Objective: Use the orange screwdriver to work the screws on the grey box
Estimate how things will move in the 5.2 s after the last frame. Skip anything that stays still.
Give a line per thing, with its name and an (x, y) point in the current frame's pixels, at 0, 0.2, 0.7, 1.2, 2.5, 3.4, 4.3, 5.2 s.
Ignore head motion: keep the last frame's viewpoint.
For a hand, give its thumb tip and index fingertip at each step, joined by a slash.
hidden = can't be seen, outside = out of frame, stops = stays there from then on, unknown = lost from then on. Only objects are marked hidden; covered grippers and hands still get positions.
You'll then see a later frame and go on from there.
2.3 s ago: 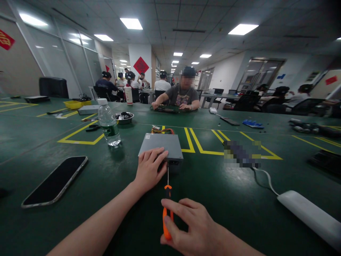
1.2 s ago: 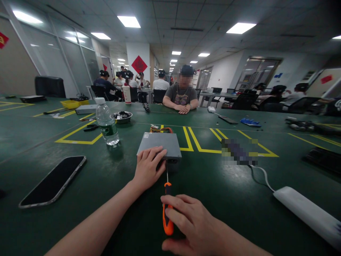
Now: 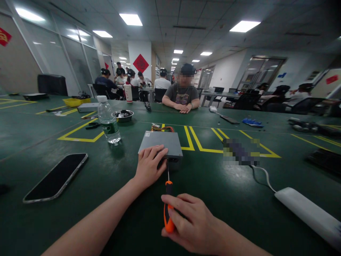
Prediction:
right hand: (167, 234)/(168, 220) (161, 235)/(156, 215) (163, 235)/(156, 215) (165, 233)/(156, 216) (166, 246)/(166, 214) (165, 239)/(166, 215) stops

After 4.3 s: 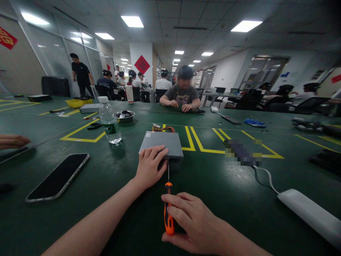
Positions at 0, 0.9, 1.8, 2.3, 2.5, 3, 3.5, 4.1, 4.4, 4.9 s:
orange and black screwdriver: (169, 195) (170, 194) (170, 195) (169, 195) (169, 195) (171, 195) (171, 194) (190, 194) (191, 191) (190, 190)
right hand: (166, 241)/(166, 214) (166, 239)/(166, 215) (169, 241)/(169, 217) (166, 242)/(166, 214) (167, 235)/(164, 218) (169, 233)/(169, 216) (169, 236)/(171, 217) (200, 226)/(197, 217) (200, 223)/(196, 215) (197, 222)/(194, 214)

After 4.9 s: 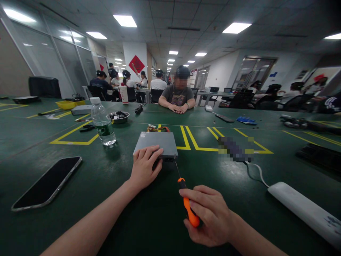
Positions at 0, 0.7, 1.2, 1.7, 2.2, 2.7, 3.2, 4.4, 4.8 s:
right hand: (191, 219)/(187, 211) (184, 211)/(177, 208) (192, 195)/(192, 190) (189, 202)/(188, 191) (187, 205)/(184, 194) (189, 209)/(185, 195) (186, 210)/(185, 196) (183, 209)/(184, 193) (184, 211)/(180, 193)

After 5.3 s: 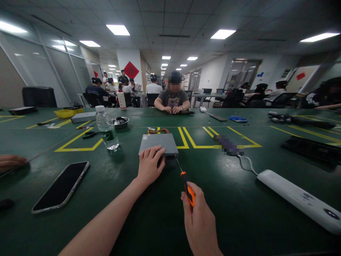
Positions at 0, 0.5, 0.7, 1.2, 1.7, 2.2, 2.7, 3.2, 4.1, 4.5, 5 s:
orange and black screwdriver: (185, 179) (185, 181) (183, 181) (184, 180) (185, 180) (185, 180) (175, 182) (175, 182) (178, 175) (180, 180) (177, 180)
right hand: (186, 194)/(186, 182) (184, 197)/(185, 184) (184, 196)/(183, 181) (185, 196)/(185, 182) (186, 193)/(185, 183) (188, 192)/(189, 185) (178, 193)/(177, 185) (177, 193)/(177, 186) (181, 183)/(180, 179) (185, 192)/(183, 188) (181, 190)/(180, 186)

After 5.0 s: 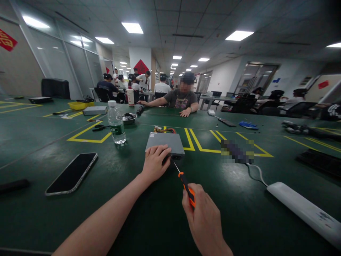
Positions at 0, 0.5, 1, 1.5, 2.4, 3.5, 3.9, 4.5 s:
orange and black screwdriver: (184, 181) (182, 180) (175, 184) stops
right hand: (188, 192)/(186, 187) (185, 193)/(180, 186) (174, 210)/(172, 198) (176, 210)/(170, 198) (173, 215)/(166, 202) (173, 214)/(169, 201) (174, 214)/(168, 200) (176, 212)/(173, 199)

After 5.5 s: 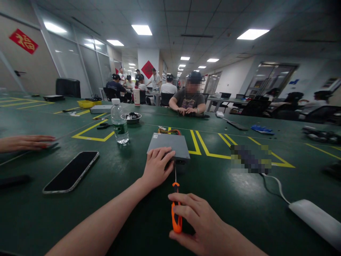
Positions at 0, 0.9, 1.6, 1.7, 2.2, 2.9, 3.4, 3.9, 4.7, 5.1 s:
right hand: (173, 232)/(172, 211) (174, 231)/(173, 208) (173, 230)/(167, 212) (173, 229)/(170, 213) (175, 230)/(171, 214) (177, 226)/(172, 212) (176, 229)/(170, 213) (178, 231)/(170, 217) (175, 238)/(176, 213) (176, 234)/(178, 212)

